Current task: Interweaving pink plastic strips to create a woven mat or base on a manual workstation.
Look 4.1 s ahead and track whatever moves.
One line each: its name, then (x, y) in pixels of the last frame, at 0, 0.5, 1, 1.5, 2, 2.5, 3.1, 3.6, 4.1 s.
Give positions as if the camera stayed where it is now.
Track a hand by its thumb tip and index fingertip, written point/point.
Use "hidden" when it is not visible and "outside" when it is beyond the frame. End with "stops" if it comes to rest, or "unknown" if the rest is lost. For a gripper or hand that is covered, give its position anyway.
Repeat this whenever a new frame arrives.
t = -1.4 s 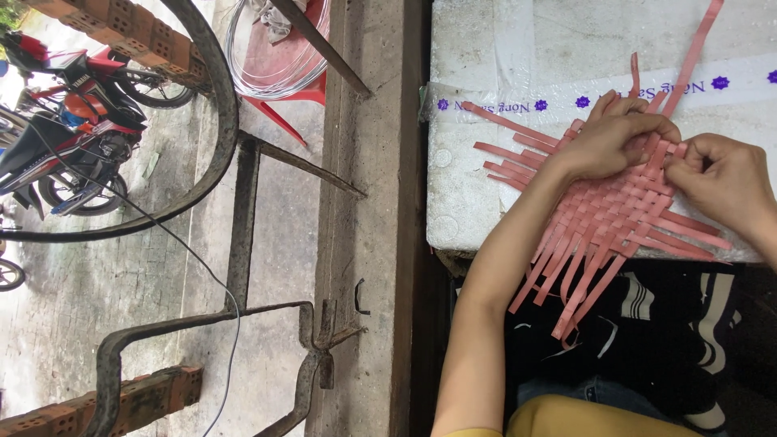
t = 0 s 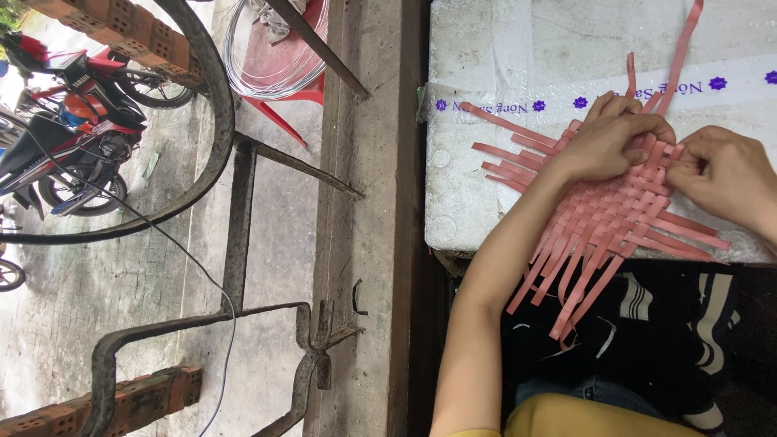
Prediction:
left hand: (649, 157)/(671, 144) (654, 157)/(671, 144) (655, 152)/(675, 143) (653, 140)/(679, 142) (655, 129)/(678, 134) (617, 124)/(647, 123) (626, 127)/(637, 137) (649, 132)/(654, 123) (569, 127)/(572, 108)
right hand: (675, 170)/(690, 181) (658, 166)/(673, 179) (673, 167)/(674, 161) (660, 172)/(677, 171) (661, 170)/(669, 151) (674, 171)/(669, 150) (664, 165)/(668, 153) (655, 166)/(662, 129) (679, 150)/(673, 109)

